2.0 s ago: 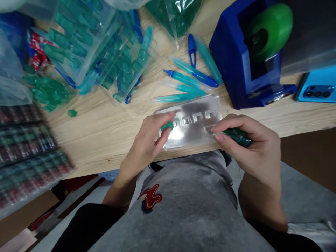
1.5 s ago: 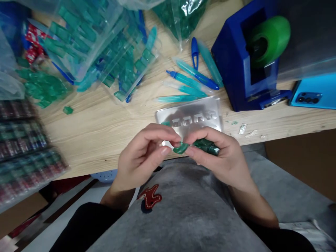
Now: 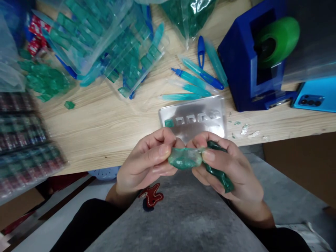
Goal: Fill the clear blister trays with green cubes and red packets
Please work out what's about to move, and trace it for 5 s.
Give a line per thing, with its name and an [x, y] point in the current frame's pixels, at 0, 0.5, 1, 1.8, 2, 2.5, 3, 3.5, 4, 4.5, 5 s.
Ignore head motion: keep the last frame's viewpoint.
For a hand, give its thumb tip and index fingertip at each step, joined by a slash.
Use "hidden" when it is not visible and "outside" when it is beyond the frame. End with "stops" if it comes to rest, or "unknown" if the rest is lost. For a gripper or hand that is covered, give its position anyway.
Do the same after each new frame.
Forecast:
handful of green cubes: [218, 167] [195, 137] [220, 137] [225, 130] [224, 132] [212, 133] [229, 134] [235, 134] [239, 131] [232, 135] [203, 150]
green cube: [185, 158] [174, 131] [180, 122] [170, 119] [90, 92] hidden hidden hidden hidden hidden hidden
green cube: hidden hidden hidden hidden hidden [158, 143] [171, 146] [181, 122] [182, 124] [178, 134] [185, 148]
left hand: [176, 143]/[161, 157] [169, 127]/[169, 122] [177, 116]/[180, 114] [172, 120]/[173, 111] [92, 95]/[87, 88] [112, 119]/[118, 114] [173, 151]/[175, 141] [178, 126]/[180, 124] [173, 123]/[180, 122] [171, 141]/[177, 136] [179, 143]/[182, 143]
right hand: [197, 149]/[200, 154] [183, 132]/[180, 133] [204, 129]/[200, 124] [224, 125]/[227, 113] [218, 121]/[221, 117] [202, 132]/[211, 116] [221, 130]/[229, 119] [227, 131]/[233, 122] [229, 126]/[235, 118] [227, 130]/[226, 127] [186, 148]/[181, 147]

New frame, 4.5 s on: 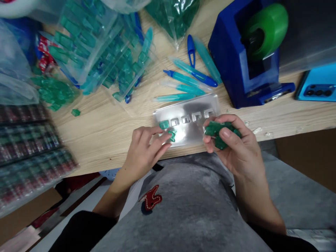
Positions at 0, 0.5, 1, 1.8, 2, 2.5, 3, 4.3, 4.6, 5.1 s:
handful of green cubes: [222, 134] [196, 150] [195, 137] [205, 136] [211, 141] [217, 142] [219, 144] [230, 134] [232, 134] [231, 142]
green cube: [171, 134] [174, 149] [173, 122] hidden hidden hidden hidden hidden hidden hidden
green cube: hidden hidden hidden hidden [197, 133] [197, 135] [192, 140] [188, 122] stops
green cube: hidden hidden hidden hidden hidden hidden hidden [213, 132] [212, 131] [205, 132]
left hand: [167, 142]/[171, 136] [172, 144]/[174, 144] [175, 112]/[179, 114] [183, 138]/[191, 126] [191, 140]/[199, 128] [188, 137]/[192, 137] [188, 139]/[182, 141] [186, 125]/[193, 119] [190, 132]/[198, 121] [201, 137]/[198, 138]
right hand: [214, 129]/[216, 125] [179, 148]/[174, 148] [184, 131]/[181, 132] [193, 137]/[189, 119] [192, 139]/[189, 122] [194, 140]/[198, 138] [193, 142]/[190, 140] [222, 120]/[215, 121] [220, 128]/[216, 122] [208, 143]/[205, 128]

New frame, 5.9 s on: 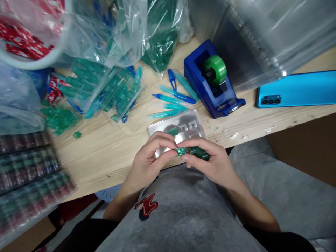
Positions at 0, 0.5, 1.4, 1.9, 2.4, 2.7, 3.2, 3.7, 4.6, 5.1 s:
handful of green cubes: [199, 153] [201, 144] [215, 133] [205, 141] [213, 144] [216, 154] [218, 161] [222, 156] [215, 136] [202, 134]
green cube: [181, 150] [182, 141] [184, 129] stops
green cube: hidden hidden hidden hidden [192, 139] [192, 149] [199, 162] [199, 155] [196, 125] [194, 126]
left hand: [177, 151]/[178, 151] [178, 139]/[184, 135] [185, 133]/[188, 127] [192, 138]/[200, 130] [184, 139]/[191, 138] [188, 154]/[196, 144] [193, 161]/[195, 162] [194, 150]/[196, 152] [195, 117]/[194, 118] [185, 133]/[185, 126]
right hand: [179, 156]/[177, 148] [185, 141]/[184, 142] [216, 118]/[205, 119] [221, 115]/[186, 121] [197, 141]/[194, 133] [195, 151]/[197, 151] [200, 156]/[191, 154] [200, 154]/[201, 157] [202, 130]/[199, 132] [192, 129]/[187, 123]

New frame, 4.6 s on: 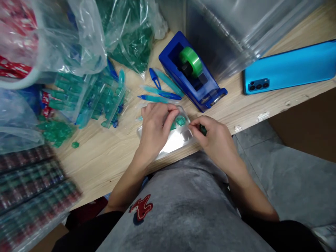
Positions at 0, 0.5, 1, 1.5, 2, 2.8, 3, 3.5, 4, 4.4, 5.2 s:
handful of green cubes: [203, 130] [190, 130] [195, 131] [209, 130] [167, 147] [171, 162] [179, 153] [219, 155] [203, 151] [212, 140] [193, 127]
green cube: [173, 126] [172, 127] [163, 127] hidden hidden hidden hidden hidden hidden hidden hidden
green cube: hidden hidden hidden hidden hidden [158, 151] [156, 144] [209, 138] [187, 157] [172, 127] [171, 125]
left hand: [178, 113]/[179, 114] [173, 131]/[172, 124] [161, 135]/[159, 125] [61, 126]/[59, 128] [59, 129]/[64, 125] [161, 154]/[157, 147] [162, 153]/[153, 144] [184, 127]/[202, 122] [186, 162]/[192, 151] [174, 130]/[168, 125] [165, 153]/[166, 153]
right hand: [189, 125]/[187, 127] [179, 125]/[174, 121] [182, 126]/[176, 120] [188, 125]/[191, 113] [178, 117]/[155, 125] [167, 138]/[148, 133] [158, 148]/[162, 143] [215, 139]/[211, 141] [188, 151]/[193, 154] [197, 137]/[195, 138] [178, 122]/[173, 117]

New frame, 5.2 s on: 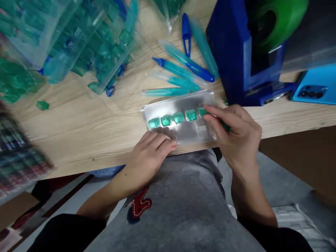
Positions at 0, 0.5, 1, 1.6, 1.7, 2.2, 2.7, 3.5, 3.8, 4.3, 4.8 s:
clear blister tray: [181, 121] [181, 121] [181, 121] [181, 121] [181, 121] [182, 134] [156, 139] hidden hidden hidden hidden
handful of green cubes: [226, 125] [228, 127] [220, 121] [255, 143] [259, 147] [235, 169] [218, 189] [176, 146] [175, 153] [181, 173] [196, 169]
green cube: [154, 124] [154, 124] [154, 124] [154, 124] [154, 124] [142, 121] [128, 123] hidden hidden hidden hidden
green cube: [166, 120] [166, 120] [166, 120] [166, 120] [166, 120] [159, 119] [145, 122] hidden hidden hidden hidden
green cube: [178, 118] [178, 118] [178, 118] [178, 118] [178, 118] [179, 120] [157, 123] hidden hidden hidden hidden
green cube: [203, 112] [203, 112] [203, 112] [203, 112] [203, 112] [216, 117] [202, 121] hidden hidden hidden hidden
green cube: [191, 115] [191, 115] [191, 115] [191, 115] [191, 115] [197, 118] [179, 122] hidden hidden hidden hidden
green cube: hidden hidden hidden hidden hidden hidden hidden hidden hidden [161, 143] [157, 155]
left hand: [175, 146]/[175, 146] [168, 135]/[167, 125] [171, 126]/[170, 112] [179, 143]/[178, 146] [179, 146]/[178, 149] [171, 164]/[183, 161] [127, 128]/[109, 92] unknown
right hand: [205, 114]/[199, 105] [218, 115]/[208, 102] [216, 112]/[209, 108] [241, 130]/[235, 122] [241, 134]/[236, 126] [223, 146]/[210, 132] [205, 155]/[191, 137] [186, 108]/[165, 114] [213, 95]/[153, 99] [172, 150]/[153, 121] [160, 158]/[150, 140]

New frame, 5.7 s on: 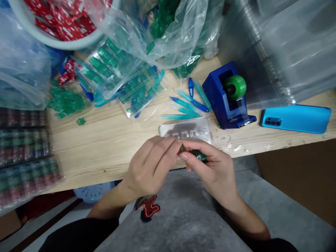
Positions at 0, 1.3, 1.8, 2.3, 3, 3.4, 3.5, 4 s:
handful of green cubes: [198, 155] [197, 156] [190, 158] [182, 151] [180, 146] [201, 136] [208, 134] [204, 135]
green cube: [181, 148] [179, 156] [171, 157] [59, 101] hidden hidden hidden hidden
green cube: hidden hidden hidden hidden [172, 150] [158, 139] [159, 138] [163, 136]
left hand: [174, 153]/[183, 144] [174, 161]/[181, 147] [170, 163]/[175, 155] [61, 87]/[55, 96] [174, 156]/[179, 143] [160, 144]/[162, 136] [161, 142]/[164, 135] [165, 141]/[169, 133]
right hand: [179, 152]/[176, 144] [179, 160]/[180, 158] [172, 159]/[171, 162] [184, 152]/[176, 135] [177, 155]/[171, 127] [194, 139]/[195, 121] [201, 136]/[203, 121] [199, 137]/[202, 126]

